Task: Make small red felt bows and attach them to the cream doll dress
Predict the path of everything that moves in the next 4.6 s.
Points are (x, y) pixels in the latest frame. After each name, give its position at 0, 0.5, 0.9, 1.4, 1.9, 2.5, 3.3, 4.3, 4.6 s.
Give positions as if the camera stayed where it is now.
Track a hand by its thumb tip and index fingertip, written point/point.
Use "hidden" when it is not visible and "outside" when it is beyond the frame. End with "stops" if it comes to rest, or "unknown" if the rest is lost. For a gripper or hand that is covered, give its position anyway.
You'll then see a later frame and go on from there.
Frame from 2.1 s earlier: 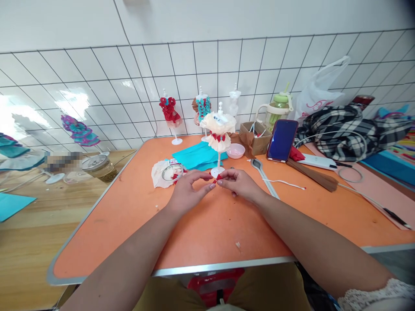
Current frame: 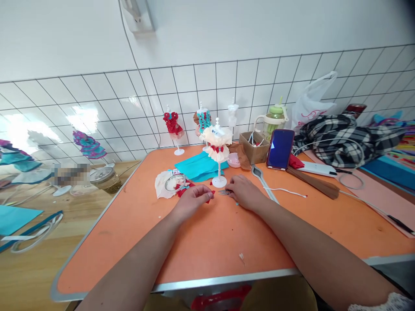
small red felt bow: (212, 194) (208, 183) (212, 186) (213, 190) (213, 190) (212, 190) (216, 190) (216, 202) (215, 198)
left hand: (214, 194)/(213, 197) (210, 186)/(208, 188) (213, 189)/(212, 190) (214, 190)/(213, 192) (214, 191)/(214, 193) (213, 190)/(215, 192) (214, 188)/(211, 191) (215, 203)/(215, 204) (213, 199)/(213, 200)
right hand: (231, 195)/(226, 191) (224, 185)/(224, 187) (218, 190)/(219, 192) (216, 192)/(219, 193) (216, 191)/(220, 193) (218, 187)/(222, 191) (218, 194)/(216, 189) (219, 202)/(214, 193) (219, 194)/(216, 192)

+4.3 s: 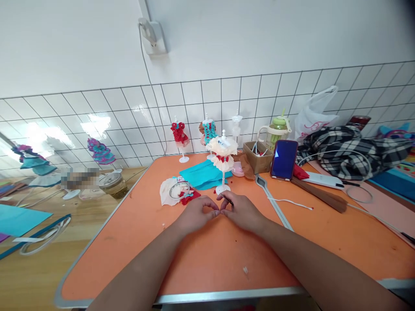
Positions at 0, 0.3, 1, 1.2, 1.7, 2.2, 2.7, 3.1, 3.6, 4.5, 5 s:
small red felt bow: (220, 211) (219, 206) (217, 198) (217, 201) (217, 200) (217, 201) (217, 198) (219, 206) (223, 200) (220, 204) (222, 206)
left hand: (219, 212)/(219, 213) (217, 207)/(217, 209) (217, 200)/(215, 202) (217, 201)/(216, 204) (216, 201)/(216, 203) (218, 201)/(216, 203) (217, 200)/(217, 200) (220, 207)/(220, 199) (221, 208)/(219, 203) (222, 206)/(220, 207) (221, 208)/(221, 208)
right hand: (223, 211)/(218, 202) (223, 203)/(221, 200) (221, 201)/(222, 213) (220, 200)/(223, 213) (219, 199)/(224, 212) (219, 200)/(225, 214) (227, 203)/(226, 201) (222, 205)/(221, 207) (224, 201)/(224, 202) stops

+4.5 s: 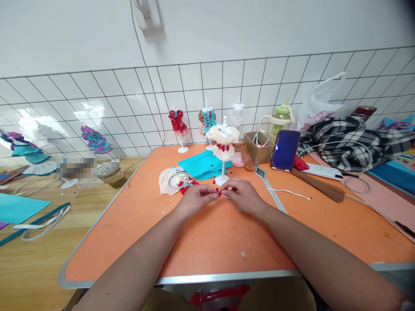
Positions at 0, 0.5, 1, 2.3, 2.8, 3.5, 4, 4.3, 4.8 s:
left hand: (221, 195)/(219, 196) (220, 197)/(220, 197) (216, 191)/(217, 194) (219, 189)/(218, 190) (221, 191)/(218, 193) (219, 189)/(218, 189) (219, 189)/(218, 187) (217, 187)/(217, 186) (221, 197)/(218, 198)

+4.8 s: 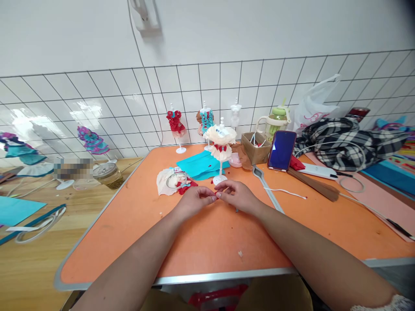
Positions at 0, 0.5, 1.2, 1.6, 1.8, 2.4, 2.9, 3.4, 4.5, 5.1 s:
small red felt bow: (217, 196) (217, 192) (218, 192) (216, 190) (226, 177) (229, 159) (222, 148) (224, 147) (226, 150) (226, 151)
left hand: (218, 197)/(216, 199) (218, 194)/(216, 194) (217, 195)/(215, 196) (217, 194)/(215, 194) (214, 185)/(212, 181) (224, 169)/(224, 170) (226, 171)/(230, 172) (228, 173)/(230, 173) (229, 175)/(232, 174) (227, 173)/(229, 172)
right hand: (218, 195)/(216, 190) (219, 188)/(220, 190) (218, 189)/(215, 185) (219, 189)/(220, 189) (229, 177)/(230, 177) (235, 157)/(234, 157) (228, 147)/(226, 148) (228, 148)/(226, 148) (229, 149)/(231, 150) (233, 151)/(231, 151)

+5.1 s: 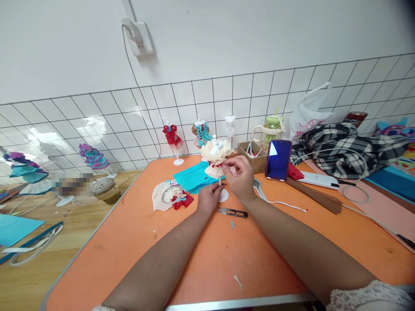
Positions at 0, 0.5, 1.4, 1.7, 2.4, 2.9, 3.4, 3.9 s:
small red felt bow: (219, 166) (221, 189) (206, 212) (208, 212) (211, 205) (202, 208) (206, 212) (208, 209)
black thread snips: (233, 213) (233, 213) hidden hidden (227, 212) (223, 212) (227, 213) (215, 213)
left hand: (223, 186)/(226, 185) (222, 189)/(220, 183) (203, 211)/(206, 215) (207, 214)/(206, 217) (212, 209)/(210, 211) (201, 212)/(204, 211) (205, 217)/(207, 215) (210, 214)/(208, 216)
right hand: (225, 166)/(224, 166) (224, 189)/(224, 189) (209, 210)/(210, 211) (210, 211)/(211, 212) (236, 224)/(239, 223) (236, 214)/(231, 215) (248, 224)/(245, 226) (213, 215)/(214, 211)

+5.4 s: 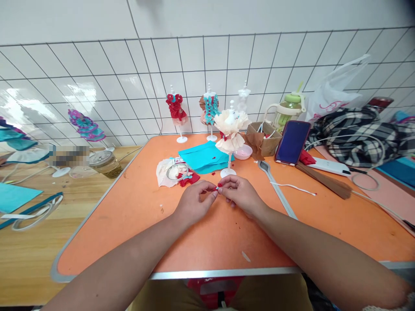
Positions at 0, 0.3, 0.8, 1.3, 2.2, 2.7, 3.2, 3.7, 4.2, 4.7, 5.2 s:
left hand: (217, 192)/(219, 193) (215, 189)/(216, 194) (218, 189)/(218, 195) (217, 186)/(219, 195) (220, 192)/(220, 194) (215, 187)/(217, 194) (217, 190)/(215, 199) (215, 186)/(217, 192) (218, 195)/(215, 202) (215, 191)/(214, 196) (213, 187)/(211, 195)

